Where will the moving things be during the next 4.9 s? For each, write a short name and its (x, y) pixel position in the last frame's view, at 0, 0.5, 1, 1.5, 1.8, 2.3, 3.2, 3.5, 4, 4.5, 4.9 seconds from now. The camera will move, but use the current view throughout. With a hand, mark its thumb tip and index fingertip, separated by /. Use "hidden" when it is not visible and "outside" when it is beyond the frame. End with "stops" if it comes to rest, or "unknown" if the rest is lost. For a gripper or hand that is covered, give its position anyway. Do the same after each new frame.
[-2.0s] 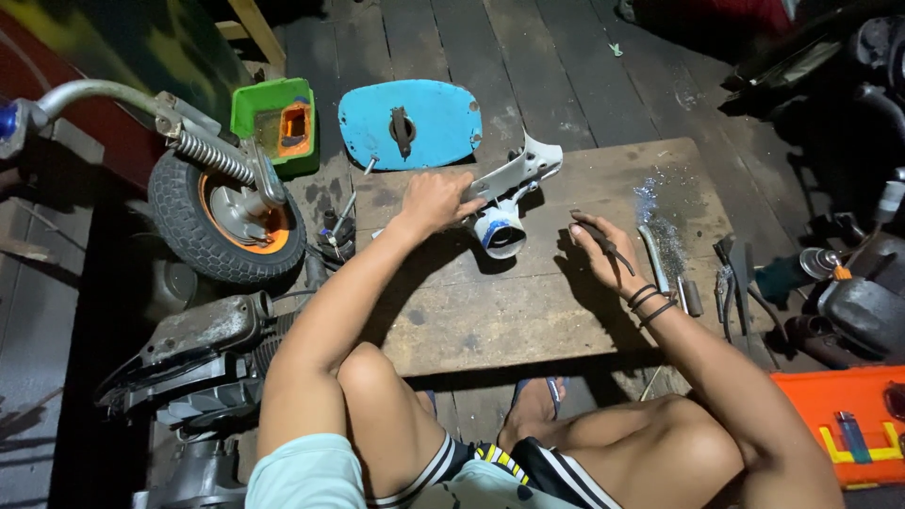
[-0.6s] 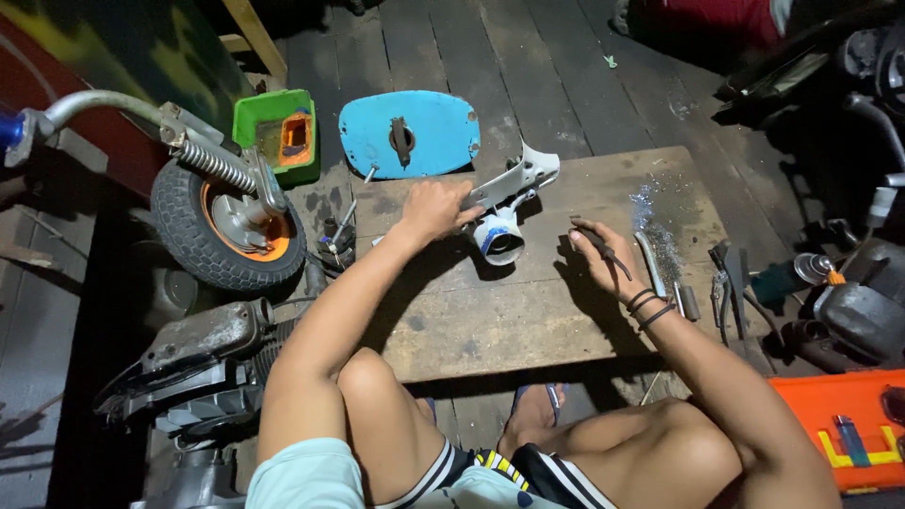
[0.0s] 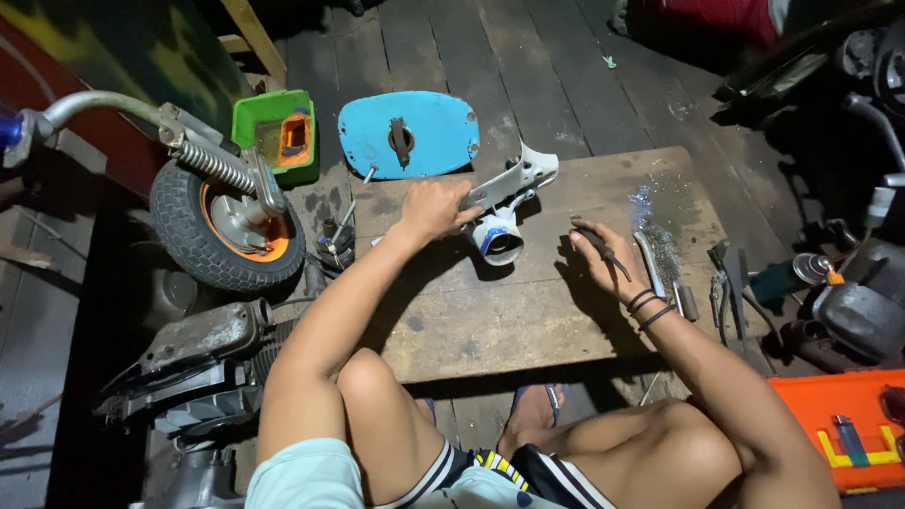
white plastic scooter handlebar housing: (492, 206) (491, 206) (491, 206) (493, 206) (494, 205) (494, 206) (493, 231) (489, 224) (492, 216) (490, 224) (488, 227)
dark metal file: (600, 246) (600, 246) (600, 246) (598, 247) (596, 248) (600, 248) (591, 253) (559, 281) (524, 234) (513, 230) (514, 234)
left hand: (479, 213)/(460, 201) (478, 214)/(459, 201) (478, 213)/(458, 202) (478, 213)/(458, 201) (479, 213)/(459, 201) (480, 214)/(464, 201) (484, 228)/(473, 216) (490, 217)/(461, 208) (494, 211)/(478, 193) (482, 225)/(481, 199) (481, 226)/(480, 201)
right hand: (570, 232)/(574, 221) (571, 233)/(574, 221) (572, 234)/(576, 222) (568, 235)/(573, 224) (568, 240)/(569, 230) (569, 239)/(570, 229) (558, 255)/(562, 247) (564, 278)/(551, 260) (528, 249)/(527, 226) (520, 239)/(513, 227) (522, 242)/(519, 234)

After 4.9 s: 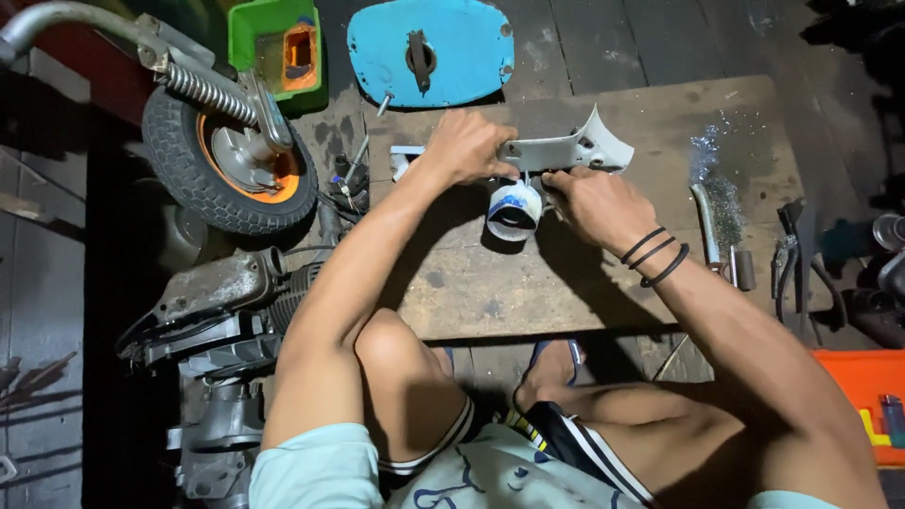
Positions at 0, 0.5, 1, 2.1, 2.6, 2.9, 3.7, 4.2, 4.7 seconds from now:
right hand: (560, 200)/(558, 189) (560, 206)/(557, 191) (548, 200)/(546, 186) (561, 198)/(554, 179) (562, 194)/(548, 177) (560, 196)/(547, 177) (558, 192)/(548, 171) (557, 191)/(556, 175) (565, 191)/(558, 181)

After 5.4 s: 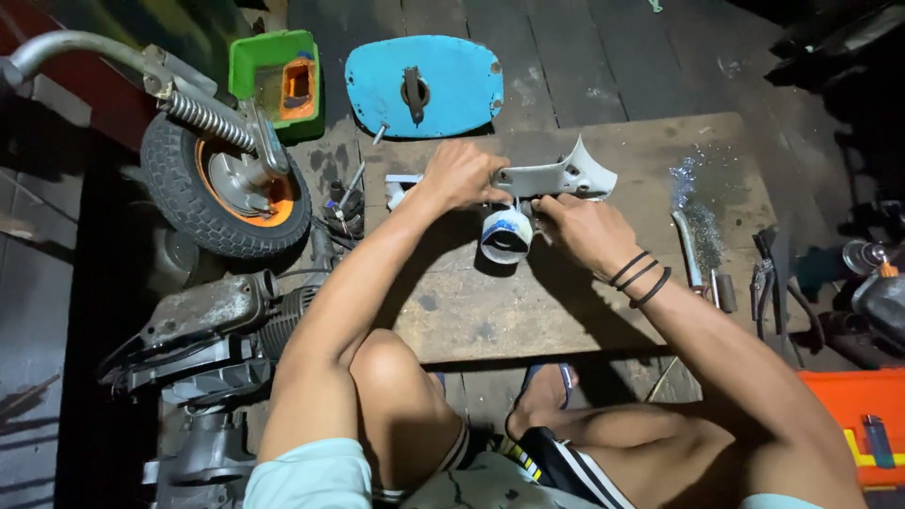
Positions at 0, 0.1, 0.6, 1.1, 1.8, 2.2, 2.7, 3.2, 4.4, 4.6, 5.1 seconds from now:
left hand: (506, 199)/(502, 176) (507, 199)/(503, 174) (509, 198)/(504, 169) (510, 198)/(499, 157) (506, 195)/(507, 162) (514, 200)/(496, 167) (514, 201)/(493, 169) (515, 200)/(495, 173) (514, 203)/(492, 171) (512, 204)/(490, 176) (513, 203)/(501, 170)
right hand: (548, 226)/(548, 216) (545, 224)/(546, 214) (549, 212)/(550, 206) (548, 197)/(549, 191) (552, 200)/(552, 203) (551, 205)/(553, 202) (555, 205)/(553, 198) (554, 205)/(551, 203) (557, 212)/(548, 208) (553, 217)/(548, 209) (553, 216)/(538, 203)

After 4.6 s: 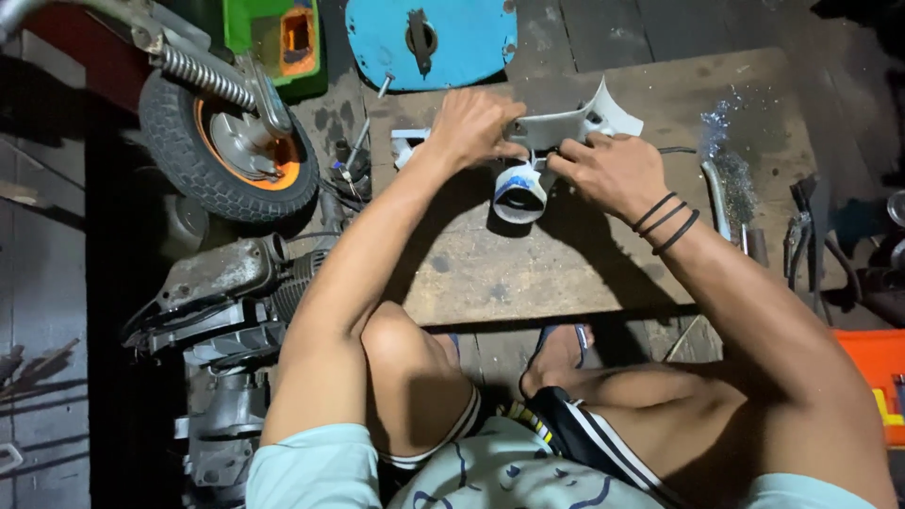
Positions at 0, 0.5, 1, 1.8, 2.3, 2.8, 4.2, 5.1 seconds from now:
dark metal file: (666, 150) (656, 168) (661, 169) (662, 159) (652, 176) (657, 168) (654, 174) (658, 167)
left hand: (526, 158)/(502, 127) (528, 157)/(514, 120) (528, 154)/(505, 126) (528, 150)/(510, 117) (526, 143)/(513, 114) (531, 142)/(508, 114) (531, 142)/(509, 116) (526, 143)/(521, 108)
right hand: (571, 170)/(565, 162) (570, 169)/(554, 155) (559, 171)/(557, 157) (564, 163)/(563, 156) (555, 157)/(565, 157) (560, 159)/(568, 162) (564, 161)/(568, 157) (564, 151)/(567, 145)

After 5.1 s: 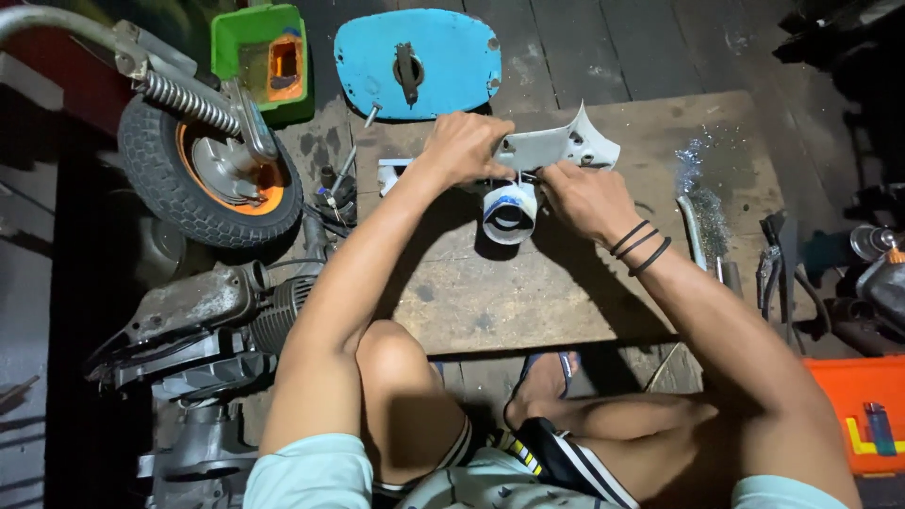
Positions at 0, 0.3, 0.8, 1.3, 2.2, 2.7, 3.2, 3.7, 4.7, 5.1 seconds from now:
dark metal file: (639, 205) (633, 220) (645, 193) (540, 201) (545, 195) (549, 194) (540, 188) (536, 184) stops

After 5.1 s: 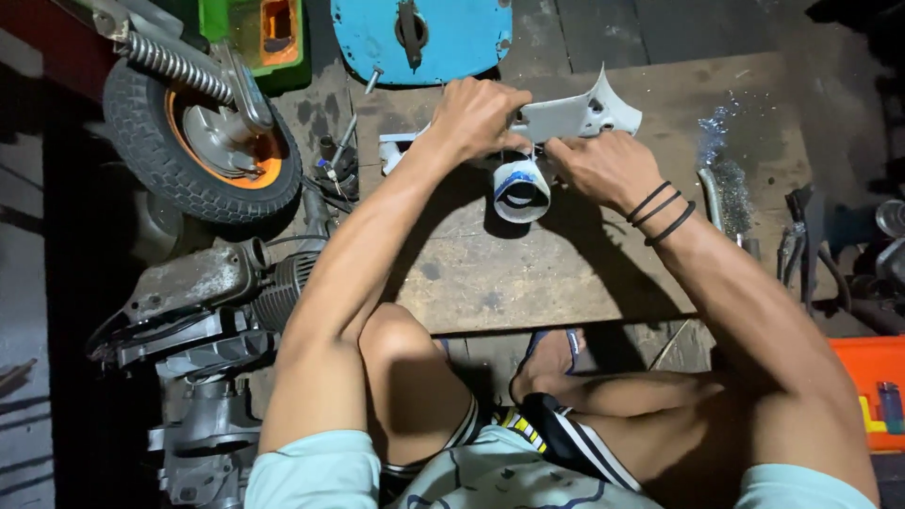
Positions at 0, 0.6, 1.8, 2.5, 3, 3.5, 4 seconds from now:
dark metal file: (544, 156) (545, 154) (560, 163) (570, 176) (566, 178) stops
left hand: (529, 152)/(516, 111) (523, 144)/(528, 106) (520, 160)/(515, 127) (517, 168)/(508, 139) (520, 169)/(503, 138) stops
right hand: (561, 158)/(572, 156) (561, 159)/(563, 157) (578, 179)/(570, 155) (559, 185)/(586, 194) (561, 189)/(576, 198) (561, 192)/(559, 193) (565, 195)/(573, 200)

